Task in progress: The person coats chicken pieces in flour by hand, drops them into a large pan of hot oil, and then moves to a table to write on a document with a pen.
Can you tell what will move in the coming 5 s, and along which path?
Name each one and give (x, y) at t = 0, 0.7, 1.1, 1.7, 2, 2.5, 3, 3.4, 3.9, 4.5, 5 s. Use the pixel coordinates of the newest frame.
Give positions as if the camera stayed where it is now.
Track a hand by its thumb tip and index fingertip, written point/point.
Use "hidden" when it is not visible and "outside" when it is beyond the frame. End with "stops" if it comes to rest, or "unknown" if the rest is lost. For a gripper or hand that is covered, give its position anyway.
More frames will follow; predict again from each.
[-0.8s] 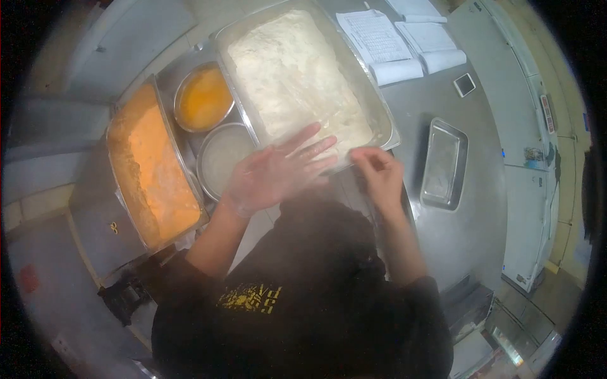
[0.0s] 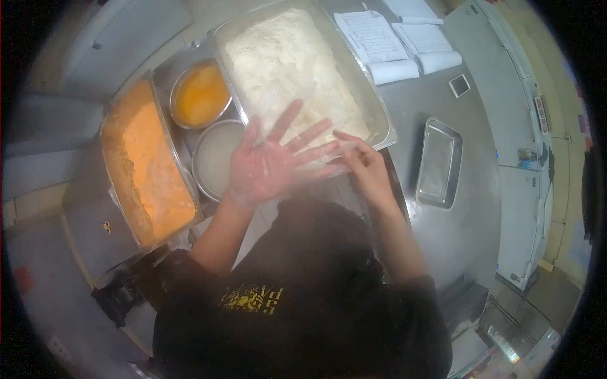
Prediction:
left hand: (257, 116)/(298, 99) (306, 145)/(300, 122) (405, 276)/(427, 260) (353, 321)/(359, 312) (365, 318)/(365, 311) outside (394, 339)/(392, 337) (446, 330)/(446, 327) (460, 307)/(456, 305) (494, 260)/(489, 258) (507, 211)/(500, 210)
right hand: (345, 151)/(338, 146) (341, 118)/(360, 107) (393, 266)/(390, 258) outside outside/(321, 373) outside/(334, 378) outside (434, 358)/(432, 356) (479, 315)/(477, 314) (513, 258)/(511, 254) (525, 174)/(523, 173)

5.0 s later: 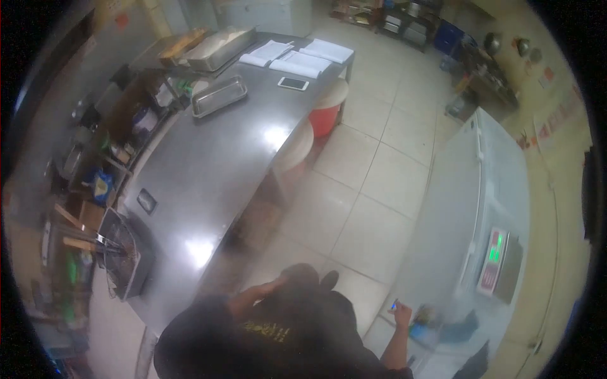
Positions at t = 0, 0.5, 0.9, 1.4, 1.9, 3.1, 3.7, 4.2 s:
left hand: (287, 286)/(286, 282) (308, 195)/(307, 201) (309, 133)/(305, 135) (362, 96)/(358, 101) (371, 88)/(367, 91) (385, 98)/(381, 106) (391, 97)/(389, 101) (396, 101)/(393, 106)
right hand: (392, 305)/(392, 302) (370, 176)/(377, 183) (354, 63)/(356, 65) (322, 49)/(323, 49) (324, 51)/(322, 49) (325, 49)/(321, 50) (310, 47)/(310, 48) (310, 47)/(312, 47)

